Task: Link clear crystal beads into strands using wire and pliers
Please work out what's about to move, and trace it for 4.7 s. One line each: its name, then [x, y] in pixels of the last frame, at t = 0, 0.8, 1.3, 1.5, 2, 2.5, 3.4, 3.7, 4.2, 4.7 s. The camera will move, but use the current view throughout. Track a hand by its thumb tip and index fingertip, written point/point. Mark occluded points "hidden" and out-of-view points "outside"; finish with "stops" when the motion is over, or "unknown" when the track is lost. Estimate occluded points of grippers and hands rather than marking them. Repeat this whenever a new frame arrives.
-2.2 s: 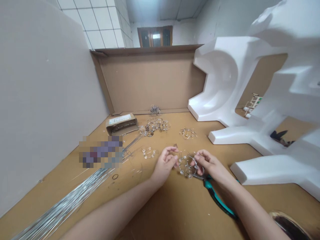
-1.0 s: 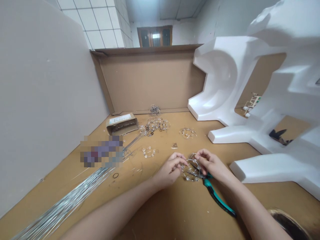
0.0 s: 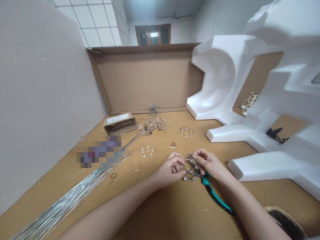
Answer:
crystal bead and wire ornament: [190, 168] [189, 170] [188, 169] [186, 166] [185, 168] [190, 167] [191, 166] [190, 167] [188, 164] [186, 160]
left hand: [185, 173]/[185, 167] [184, 171]/[184, 167] [185, 170]/[184, 165] [183, 163]/[183, 162] [182, 162]/[183, 166] [187, 167]/[187, 162] [187, 169]/[188, 159] [182, 165]/[182, 160] [181, 164]/[184, 159] [179, 159]/[179, 159]
right hand: [192, 155]/[194, 158] [191, 156]/[194, 160] [191, 154]/[194, 158] [193, 154]/[191, 151] [189, 160]/[192, 165] [191, 156]/[195, 165] [192, 156]/[196, 165] [191, 156]/[193, 166] [192, 157]/[192, 160] [193, 156]/[195, 151]

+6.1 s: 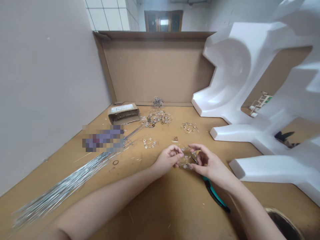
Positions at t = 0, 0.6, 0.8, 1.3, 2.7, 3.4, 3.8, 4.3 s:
crystal bead and wire ornament: [188, 159] [190, 160] [191, 159] [192, 159] [196, 154] [202, 155] [201, 158] [193, 160]
left hand: [185, 154]/[182, 154] [186, 157]/[181, 160] [184, 154]/[181, 160] [184, 157]/[184, 156] [183, 154]/[185, 157] [184, 154]/[182, 158] [187, 154]/[190, 148] [184, 153]/[182, 157]
right hand: [191, 165]/[189, 148] [197, 155]/[194, 145] [188, 169]/[190, 141] [185, 171]/[186, 150] [189, 162]/[191, 145] [208, 146]/[194, 146] [203, 146]/[189, 151] [196, 147]/[184, 153]

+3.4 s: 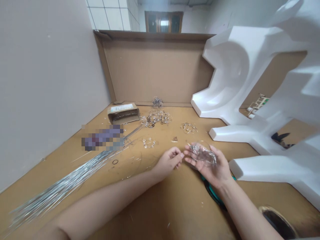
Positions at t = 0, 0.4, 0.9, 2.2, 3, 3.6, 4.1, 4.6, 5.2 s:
crystal bead and wire ornament: [202, 155] [201, 157] [193, 159] [181, 169] [177, 167] [176, 165] [174, 164] [175, 162] [176, 157]
left hand: [184, 153]/[182, 158] [187, 154]/[190, 147] [184, 152]/[182, 156] [171, 173]/[174, 174] [172, 178]/[173, 174] [170, 173]/[172, 172] [168, 172]/[171, 172] [169, 172]/[168, 175] [168, 172]/[170, 163]
right hand: [208, 145]/[194, 145] [203, 146]/[189, 151] [196, 147]/[184, 153] [182, 169]/[181, 167] [182, 171]/[178, 167] [179, 173]/[175, 167] [177, 173]/[174, 167] [176, 174]/[174, 168] [180, 169]/[178, 163]

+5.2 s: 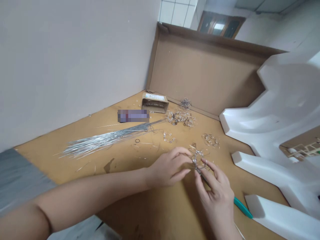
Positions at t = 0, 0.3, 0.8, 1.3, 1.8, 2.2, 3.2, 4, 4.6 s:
crystal bead and wire ornament: [198, 161] [200, 161] [197, 159] [189, 161] [184, 167] [183, 169] [176, 167] [177, 167] [179, 164]
teal-handled needle-nose pliers: [238, 205] [238, 205] [238, 205] [238, 205] [238, 205] [215, 196] [212, 184] [202, 181] [204, 180]
left hand: [188, 170]/[192, 164] [187, 160]/[185, 167] [189, 161]/[188, 165] [186, 154]/[187, 159] [187, 158]/[182, 162] [188, 157]/[182, 162] [185, 157]/[183, 161] [185, 158]/[183, 162] [181, 146]/[178, 154]
right hand: [197, 173]/[197, 167] [198, 173]/[198, 166] [194, 173]/[192, 164] [193, 174]/[189, 168] [190, 174]/[186, 173] [216, 205]/[220, 190] [233, 191]/[223, 176] [224, 183]/[217, 173] [221, 188]/[215, 178]

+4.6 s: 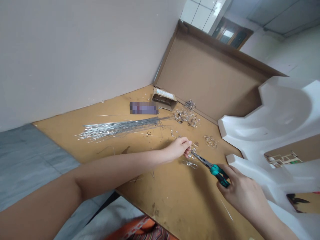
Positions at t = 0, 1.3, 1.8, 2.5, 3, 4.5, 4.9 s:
crystal bead and wire ornament: [190, 157] [193, 169] [190, 170] [196, 175] [197, 176] [196, 168] [199, 166]
teal-handled needle-nose pliers: [215, 170] [229, 185] [223, 186] [224, 191] [224, 192] [211, 178] [212, 183]
left hand: [192, 142]/[190, 148] [195, 159]/[193, 162] [194, 161]/[192, 164] [195, 167]/[194, 171] [197, 170]/[195, 172] [198, 163]/[193, 163] [197, 162]/[195, 164]
right hand: [222, 179]/[217, 171] [235, 195]/[232, 183] [232, 198]/[227, 188] [236, 203]/[229, 194] [235, 205]/[230, 196] [209, 179]/[213, 177] [209, 162]/[203, 160]

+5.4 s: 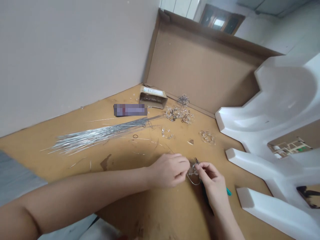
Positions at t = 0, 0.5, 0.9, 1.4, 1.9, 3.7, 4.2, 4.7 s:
crystal bead and wire ornament: [194, 173] [195, 169] [198, 168] [200, 165] [188, 163] [189, 174] [190, 174] [191, 176]
left hand: [184, 172]/[184, 176] [179, 146]/[175, 149] [182, 130]/[179, 131] [193, 164]/[192, 155] [198, 183]/[198, 159] unknown
right hand: [195, 166]/[197, 168] [206, 164]/[205, 167] [210, 162]/[205, 166] [207, 163]/[207, 164] [199, 170]/[199, 169] [177, 186]/[201, 153] [183, 177]/[188, 161] [183, 178]/[187, 166]

